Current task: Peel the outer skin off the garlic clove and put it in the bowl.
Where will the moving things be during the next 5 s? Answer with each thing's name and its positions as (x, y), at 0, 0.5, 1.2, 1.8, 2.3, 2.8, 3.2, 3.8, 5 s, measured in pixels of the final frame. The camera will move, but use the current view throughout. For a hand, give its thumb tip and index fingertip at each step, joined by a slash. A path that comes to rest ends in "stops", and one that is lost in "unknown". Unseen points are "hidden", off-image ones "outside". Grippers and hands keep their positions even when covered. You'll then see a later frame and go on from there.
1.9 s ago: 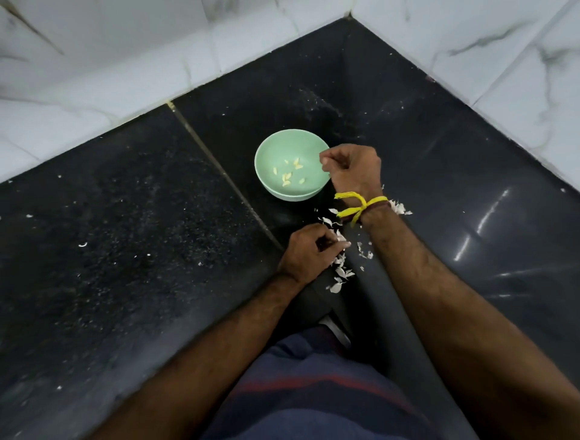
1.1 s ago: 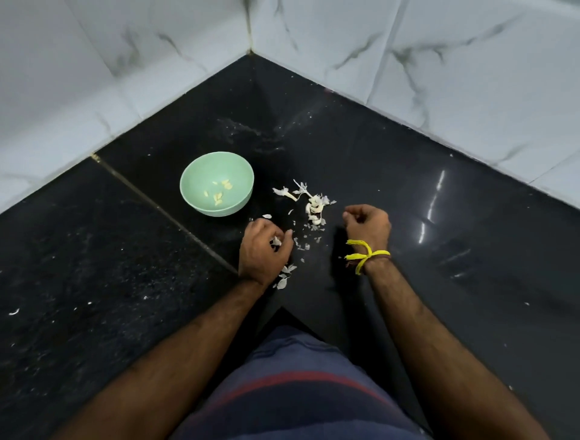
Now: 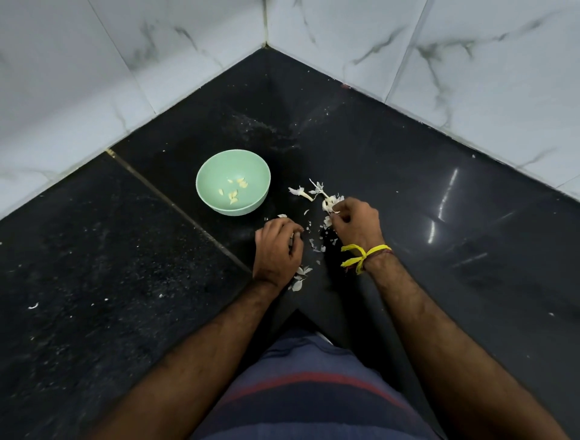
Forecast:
small garlic clove: hidden (335, 213) (329, 246) hidden hidden hidden hidden hidden (328, 233)
left hand: (296, 236)/(299, 232) (297, 238)/(300, 234) (294, 243)/(296, 237) (297, 247)/(300, 240) (297, 247)/(300, 241) (295, 247)/(298, 240) (295, 248)/(297, 241) (299, 257)/(302, 247) (322, 236)/(322, 224)
right hand: (335, 216)/(333, 213) (333, 217)/(336, 214) (327, 249)/(327, 246) (319, 261)/(319, 257) (317, 259)/(316, 259) (322, 264)/(319, 264) (324, 261)/(321, 261) (321, 262)/(323, 264) (335, 236)/(330, 231)

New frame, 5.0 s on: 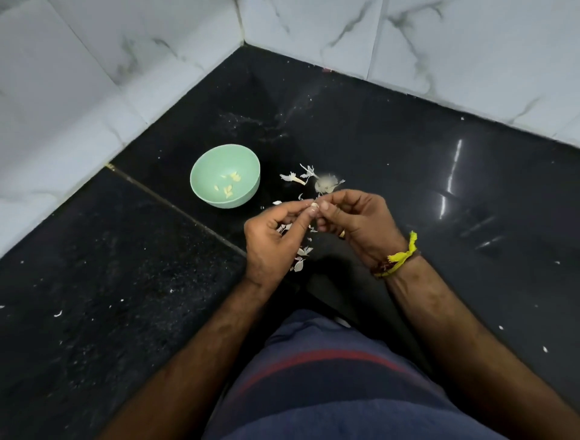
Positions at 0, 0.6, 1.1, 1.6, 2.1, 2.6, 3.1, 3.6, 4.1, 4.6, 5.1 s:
small garlic clove: (314, 206) (312, 206) (308, 208) (318, 198) (309, 201) (313, 201) (307, 204) (309, 209) (302, 205) (309, 204) (304, 210)
left hand: (309, 210)/(308, 199) (300, 206)/(300, 201) (298, 201)/(298, 206) (306, 199)/(311, 197) (298, 204)/(306, 209) (300, 200)/(301, 201) (302, 211)/(304, 207) (305, 215)/(305, 212) (301, 212)/(298, 211) (299, 202)/(300, 200) (297, 210)/(298, 209)
right hand: (320, 207)/(316, 204) (317, 208)/(316, 203) (312, 209)/(312, 205) (328, 202)/(318, 193) (309, 207)/(310, 198) (316, 205)/(309, 200) (308, 212)/(310, 204) (310, 214)/(307, 209) (305, 206)/(304, 204) (313, 211)/(307, 204) (307, 213)/(307, 208)

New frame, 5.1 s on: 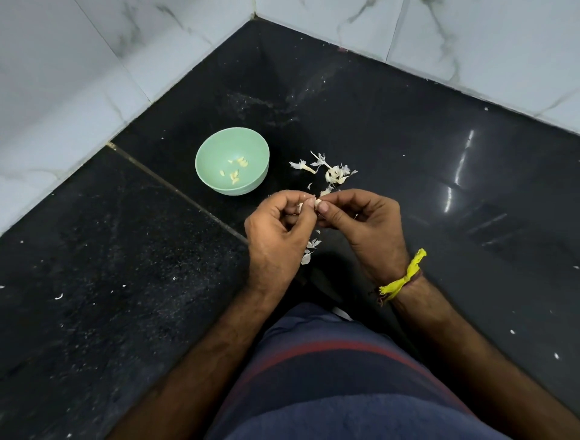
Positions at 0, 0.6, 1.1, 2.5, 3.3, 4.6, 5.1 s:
small garlic clove: (317, 203) (323, 200) (325, 212) (326, 201) (325, 201) (318, 204) (325, 200)
left hand: (310, 203)/(311, 202) (316, 209)/(318, 203) (318, 218)/(319, 215) (306, 193)/(306, 197) (313, 203)/(307, 193) (317, 205)/(315, 208) (310, 204)/(313, 204)

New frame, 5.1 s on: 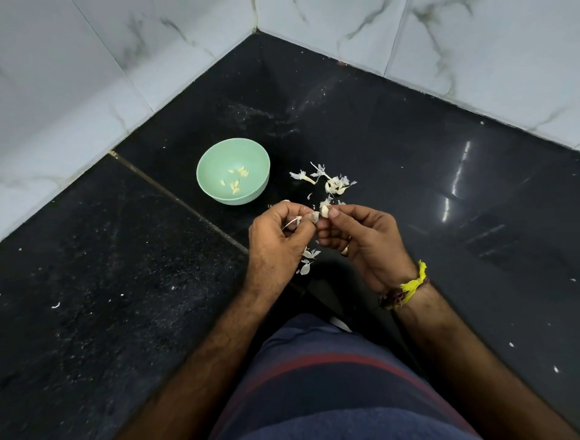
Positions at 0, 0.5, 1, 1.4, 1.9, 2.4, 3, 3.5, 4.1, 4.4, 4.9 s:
small garlic clove: (324, 211) (313, 207) (247, 172) (251, 185) stops
thin garlic clove: (297, 220) (288, 232) (295, 227) (301, 223) (309, 218) (327, 210) (324, 214) (321, 209) (327, 207) (324, 210) (321, 213)
left hand: (310, 215)/(313, 215) (300, 228)/(299, 225) (291, 229)/(289, 227) (287, 227)/(287, 221) (304, 220)/(303, 216) (316, 212)/(319, 210) (319, 219)/(319, 216) (314, 212)/(319, 213) (309, 203)/(310, 228) (313, 205)/(311, 193) (314, 213)/(314, 213)
right hand: (330, 214)/(323, 214) (314, 213)/(317, 207) (246, 174)/(240, 169) (276, 176)/(265, 171) (313, 221)/(312, 217) (334, 212)/(331, 212) (329, 218)/(327, 217) (328, 209)/(323, 205) (330, 209)/(332, 211) (324, 218)/(329, 209) (326, 216)/(325, 208)

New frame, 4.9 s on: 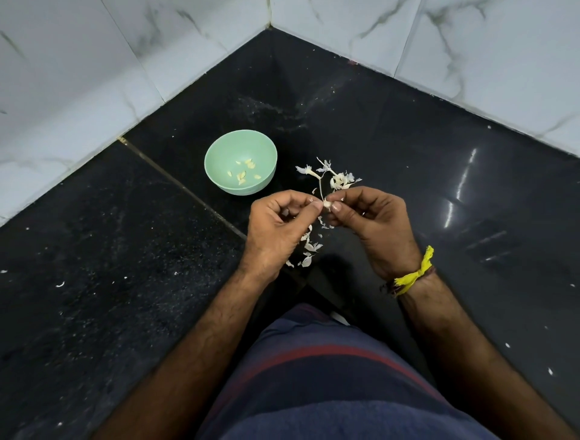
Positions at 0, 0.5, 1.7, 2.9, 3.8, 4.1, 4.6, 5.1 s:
thin garlic clove: (326, 204) (327, 208) (326, 199) (322, 195) (326, 200) (324, 202) (333, 197) (297, 178)
left hand: (319, 204)/(319, 203) (320, 206)/(326, 207) (323, 203)/(322, 191) (315, 197)/(315, 198) (323, 204)/(321, 198) (318, 203)/(317, 201) (303, 201)/(305, 202) (299, 220)/(297, 226)
right hand: (331, 207)/(330, 199) (333, 210)/(328, 202) (330, 201)/(325, 200) (328, 201)/(323, 189) (330, 203)/(328, 196) (327, 205)/(325, 198) (337, 200)/(336, 199) (299, 181)/(297, 178)

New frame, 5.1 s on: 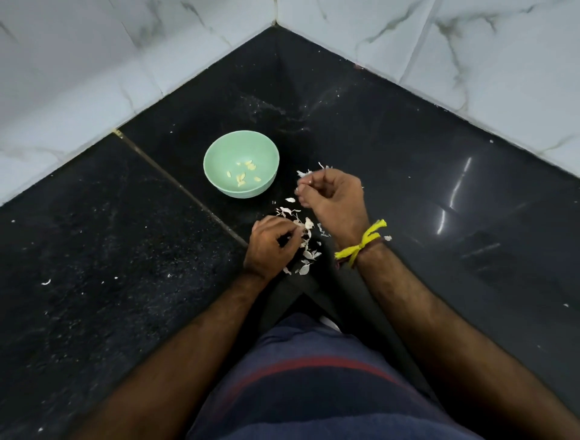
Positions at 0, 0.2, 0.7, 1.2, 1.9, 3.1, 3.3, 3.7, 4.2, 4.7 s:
thin garlic clove: (300, 185) (260, 166) hidden hidden hidden hidden hidden hidden hidden hidden
unpeeled garlic clove: hidden hidden hidden hidden (348, 191) (336, 249) (330, 254) (332, 253) (331, 245) (330, 238)
left hand: (299, 226)/(296, 233) (295, 231)/(293, 231) (296, 228)/(292, 229) (298, 226)/(294, 228) (316, 226)/(313, 219) (315, 247)/(311, 234) (313, 247)/(310, 234) (311, 245)/(310, 234) (312, 247)/(310, 234) (315, 242)/(314, 234)
right hand: (302, 189)/(300, 186) (264, 169)/(262, 167) (250, 157)/(252, 154) (332, 201)/(326, 196) (350, 194)/(353, 196) (340, 250)/(342, 251) (332, 253)/(334, 253) (336, 253)/(334, 253) (333, 256)/(334, 247) (331, 238)/(333, 239)

